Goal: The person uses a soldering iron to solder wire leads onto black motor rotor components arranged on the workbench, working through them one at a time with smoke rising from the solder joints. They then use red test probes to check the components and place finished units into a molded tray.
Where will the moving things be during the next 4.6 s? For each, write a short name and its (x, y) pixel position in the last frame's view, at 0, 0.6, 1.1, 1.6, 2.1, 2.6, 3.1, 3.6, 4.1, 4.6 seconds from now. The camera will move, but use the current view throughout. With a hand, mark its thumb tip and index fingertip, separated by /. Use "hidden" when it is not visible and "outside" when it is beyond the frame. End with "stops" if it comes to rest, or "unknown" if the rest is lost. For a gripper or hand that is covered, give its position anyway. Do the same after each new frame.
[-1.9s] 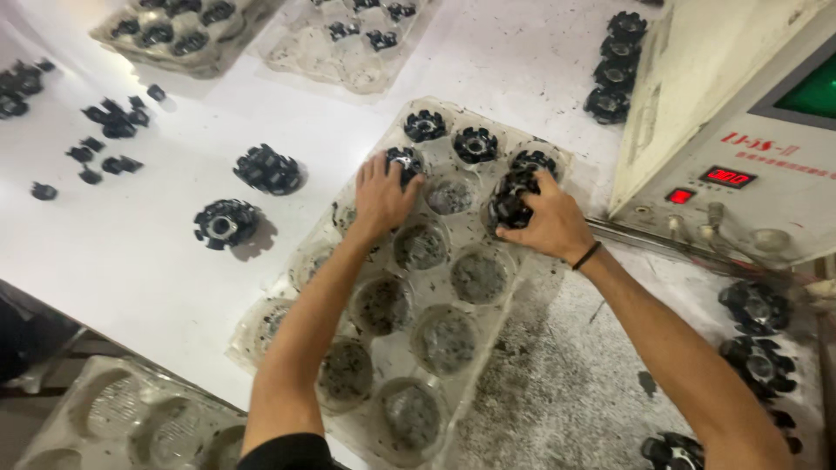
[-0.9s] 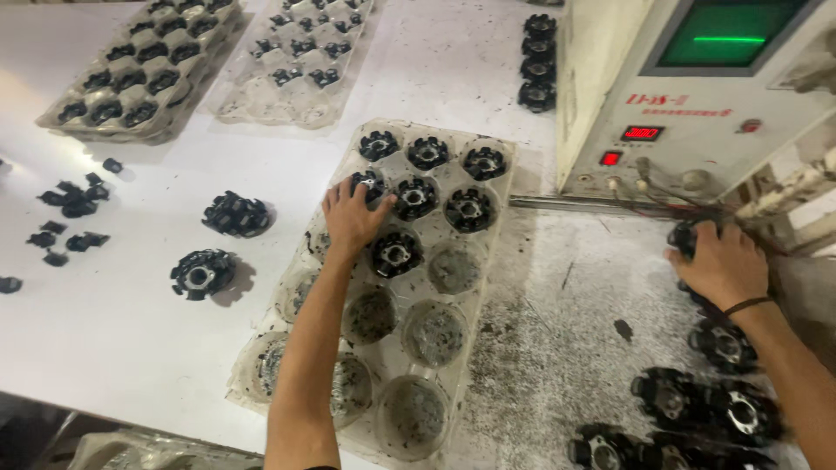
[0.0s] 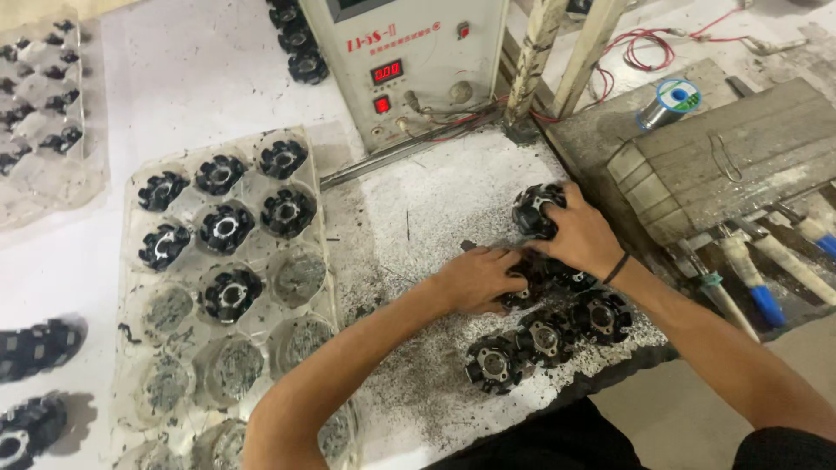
clear molded plastic tray: (229, 313) (229, 313) (229, 313) (229, 313) (229, 313) (229, 313) (229, 313) (229, 313) (199, 274) (147, 127)
black motor rotor: (536, 215) (276, 274) (299, 276) stops
black motor rotor: (538, 210) (273, 267) (285, 360) (300, 356) stops
black motor rotor: (541, 205) (267, 262) (276, 359) (221, 369) (225, 375) stops
black motor rotor: (520, 285) (512, 372) (156, 300) (158, 314) (158, 314) (158, 314) (158, 314) (158, 314) (158, 314) hidden
black motor rotor: hidden (509, 368) (140, 297) (155, 387) stops
black motor rotor: hidden hidden hidden (576, 344) (589, 328) (486, 283) (309, 428) (218, 134) stops
black motor rotor: hidden hidden hidden (535, 353) (535, 353) (503, 343) (391, 402) (161, 149) stops
black motor rotor: hidden hidden hidden (533, 347) (533, 347) (498, 339) (384, 396) (105, 167) stops
left hand: (505, 317)/(523, 285) (491, 420)/(487, 391) (161, 317)/(126, 326) (172, 388)/(135, 404) (239, 354)/(223, 321) (514, 396)/(487, 359) outside outside (228, 400)/(214, 419) (85, 231)/(68, 241)
right hand: (532, 245)/(551, 212) (274, 321)/(265, 279) (275, 426)/(276, 371) (447, 281)/(440, 258) (581, 334)/(561, 285) (486, 334)/(457, 284) outside (295, 310)/(292, 282) (273, 219)/(279, 220) (281, 228)/(281, 216)

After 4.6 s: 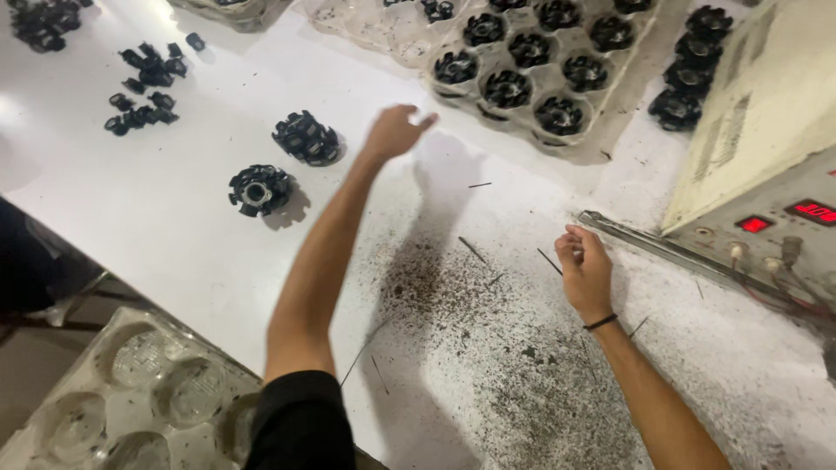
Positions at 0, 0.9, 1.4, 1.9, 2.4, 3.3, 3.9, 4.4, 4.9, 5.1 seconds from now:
black motor rotor: (259, 189) (403, 223) (539, 298) (548, 303) (548, 303) (548, 303) (541, 318) outside outside outside
black motor rotor: hidden hidden (537, 295) hidden hidden hidden (532, 315) (525, 310) outside outside
black motor rotor: (302, 136) (471, 211) (639, 313) (721, 397) stops
black motor rotor: hidden (480, 228) (603, 371) outside (711, 463) (701, 454) stops
black motor rotor: hidden (478, 221) (580, 347) (580, 347) (584, 338) (648, 370) stops
black motor rotor: hidden (480, 227) (580, 363) (580, 363) (593, 357) (646, 464) (653, 450) (664, 453) (664, 453) (653, 444)
left hand: (444, 114)/(419, 106) (473, 242)/(482, 205) (561, 349)/(560, 282) (723, 459)/(745, 430) (620, 392)/(604, 360) (656, 468)/(670, 437) (566, 359)/(554, 339) (557, 360)/(554, 335) outside outside/(663, 456)
right hand: (562, 242)/(567, 230) (540, 275)/(557, 233) (637, 356)/(650, 319) outside outside outside/(667, 451) outside/(660, 462) outside outside outside

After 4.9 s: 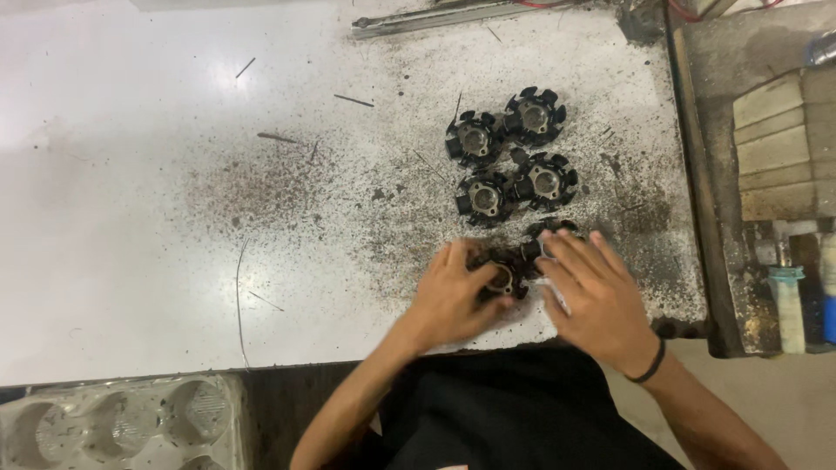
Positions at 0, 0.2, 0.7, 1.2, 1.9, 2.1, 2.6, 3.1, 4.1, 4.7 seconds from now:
black motor rotor: hidden hidden hidden hidden (288, 172) (288, 172) (288, 172) (389, 194) stops
white-handled soldering iron: hidden hidden hidden outside (730, 337) (632, 268) (655, 259) (659, 308) (609, 286) (617, 281)
left hand: (507, 298)/(493, 275) (475, 233)/(479, 201) (259, 237)/(237, 223) (271, 235)/(277, 225) (701, 372)/(712, 368) (645, 310)/(651, 305) (335, 180)/(311, 174) (398, 217)/(395, 196) (517, 242)/(521, 229) (522, 247)/(523, 238)
right hand: (545, 283)/(543, 256) (487, 308)/(493, 276) (663, 293)/(680, 283) outside (723, 355)/(751, 345) (639, 345)/(652, 328) (702, 295)/(665, 263) (676, 318)/(665, 303) (601, 301)/(606, 280) (607, 289)/(621, 274)

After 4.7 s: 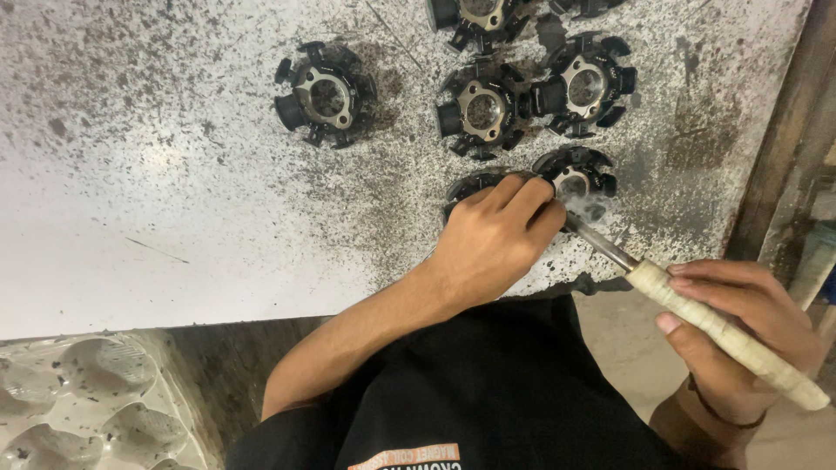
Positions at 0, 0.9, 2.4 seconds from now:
white-handled soldering iron: (673, 295) (721, 207) (742, 29)
left hand: (543, 227)/(548, 214) (531, 130)/(558, 97) outside
right hand: (655, 304)/(682, 286) (745, 233)/(764, 210) (774, 42)/(777, 15)

